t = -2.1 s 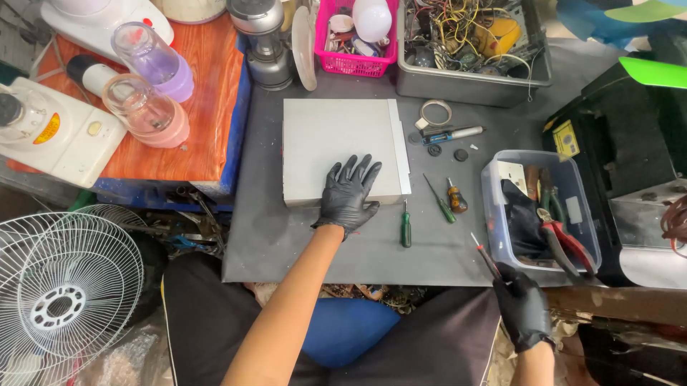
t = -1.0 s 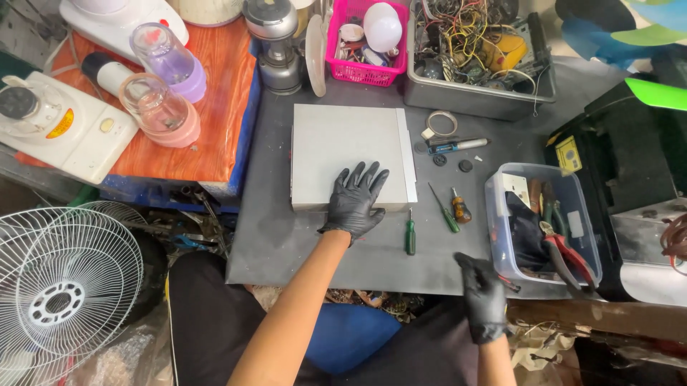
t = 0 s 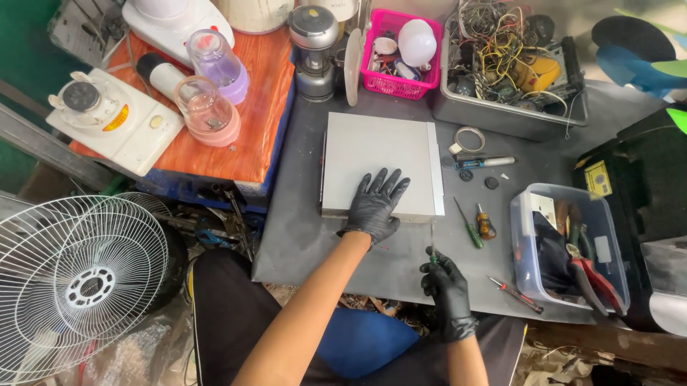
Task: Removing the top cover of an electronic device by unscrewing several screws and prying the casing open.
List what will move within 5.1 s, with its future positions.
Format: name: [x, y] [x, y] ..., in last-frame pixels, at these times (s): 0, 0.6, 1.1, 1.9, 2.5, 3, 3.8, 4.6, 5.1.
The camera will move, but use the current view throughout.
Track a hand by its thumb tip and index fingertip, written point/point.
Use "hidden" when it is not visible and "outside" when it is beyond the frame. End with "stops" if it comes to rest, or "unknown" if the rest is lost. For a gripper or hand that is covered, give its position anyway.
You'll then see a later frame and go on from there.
screwdriver with thick dark green handle: [434, 252] [416, 252] stops
right hand: [432, 265]/[431, 252] [418, 261]/[416, 254] [417, 257]/[414, 253] [413, 259]/[420, 250] [413, 261]/[418, 254] [414, 258]/[422, 252] [410, 257]/[416, 251] [415, 258]/[422, 250] [418, 261]/[422, 251]

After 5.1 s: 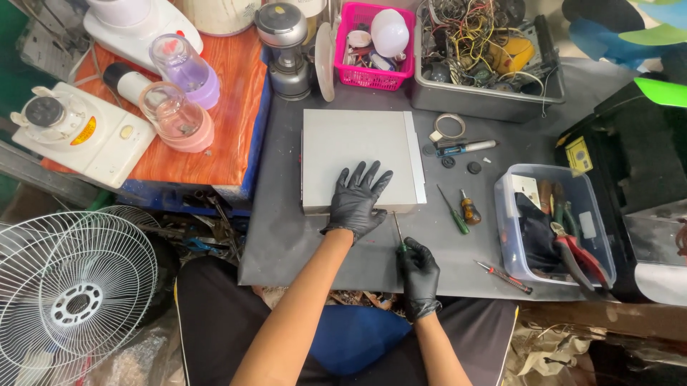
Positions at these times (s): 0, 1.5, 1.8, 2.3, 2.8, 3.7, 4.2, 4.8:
screwdriver with thick dark green handle: [400, 240] [405, 239] [404, 239] [407, 242] [422, 224] [408, 219] [404, 214] [396, 209]
right hand: [405, 252]/[409, 241] [407, 248]/[412, 241] [409, 247]/[413, 239] [412, 250]/[418, 242] [426, 245]/[429, 237] [486, 263]/[491, 270] unknown

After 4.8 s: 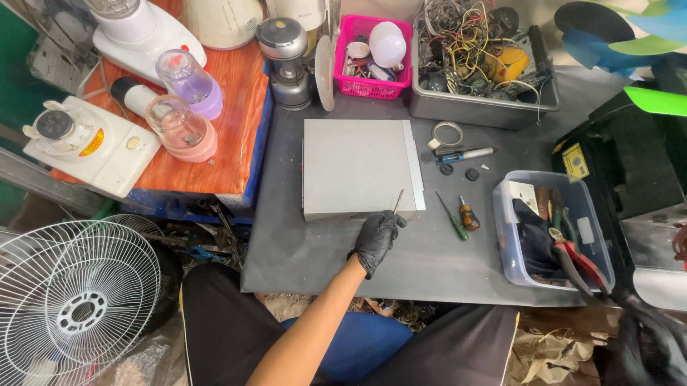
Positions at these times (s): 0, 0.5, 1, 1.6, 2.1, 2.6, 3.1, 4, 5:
screwdriver with thick dark green handle: [392, 216] [395, 217] [395, 216] [402, 228] [418, 235] [407, 251] [403, 248] [396, 250] [396, 249]
left hand: [390, 217]/[403, 228] [394, 219]/[405, 230] [395, 220]/[405, 228] [406, 213]/[414, 216] [403, 217]/[404, 207] [380, 222]/[398, 190] stops
right hand: [633, 309]/[627, 304] [621, 246]/[624, 259] [589, 240]/[605, 241] [435, 238]/[431, 229] [419, 253]/[419, 226] [408, 264]/[410, 248] [406, 261]/[406, 246] [396, 260]/[396, 257] [398, 251]/[397, 250]

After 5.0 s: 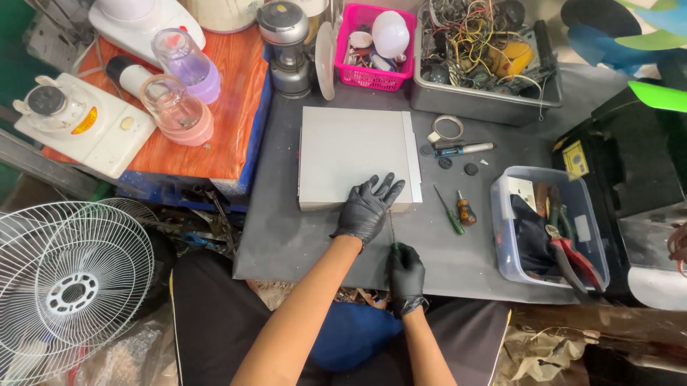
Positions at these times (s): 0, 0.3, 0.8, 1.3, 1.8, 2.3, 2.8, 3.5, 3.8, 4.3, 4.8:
right hand: [397, 245]/[396, 244] [400, 247]/[401, 244] [400, 247]/[403, 239] [397, 245]/[401, 238] [400, 244]/[402, 238] [406, 241]/[399, 240] [405, 240]/[406, 240] stops

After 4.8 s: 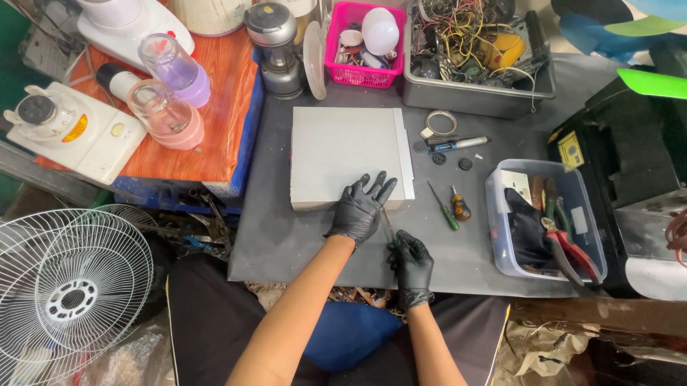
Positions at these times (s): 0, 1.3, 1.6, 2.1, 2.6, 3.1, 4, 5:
screwdriver with thick dark green handle: [394, 238] [393, 237] [401, 238] [431, 226] stops
stubby amber-handled screwdriver: [458, 205] [458, 205] [458, 205] [458, 205] [458, 205] [458, 205] [461, 199] [398, 229]
right hand: [401, 240]/[401, 235] [394, 242]/[398, 235] [398, 250]/[406, 238] [430, 235]/[435, 223] [385, 206]/[387, 207] [382, 207]/[381, 211] [460, 196]/[472, 187] [395, 231]/[405, 221]

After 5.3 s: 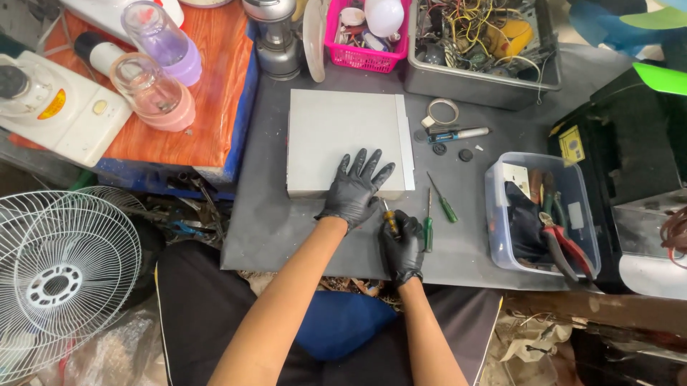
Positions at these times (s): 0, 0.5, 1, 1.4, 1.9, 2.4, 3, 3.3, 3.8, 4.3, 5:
right hand: [388, 221]/[396, 213] [387, 221]/[394, 214] [386, 213]/[393, 209] [379, 218]/[384, 216] [384, 219]/[391, 217] [387, 216]/[395, 205] [375, 222]/[384, 213] [379, 219]/[389, 206] [382, 221]/[394, 222] [372, 222]/[387, 217] [375, 227]/[387, 219]

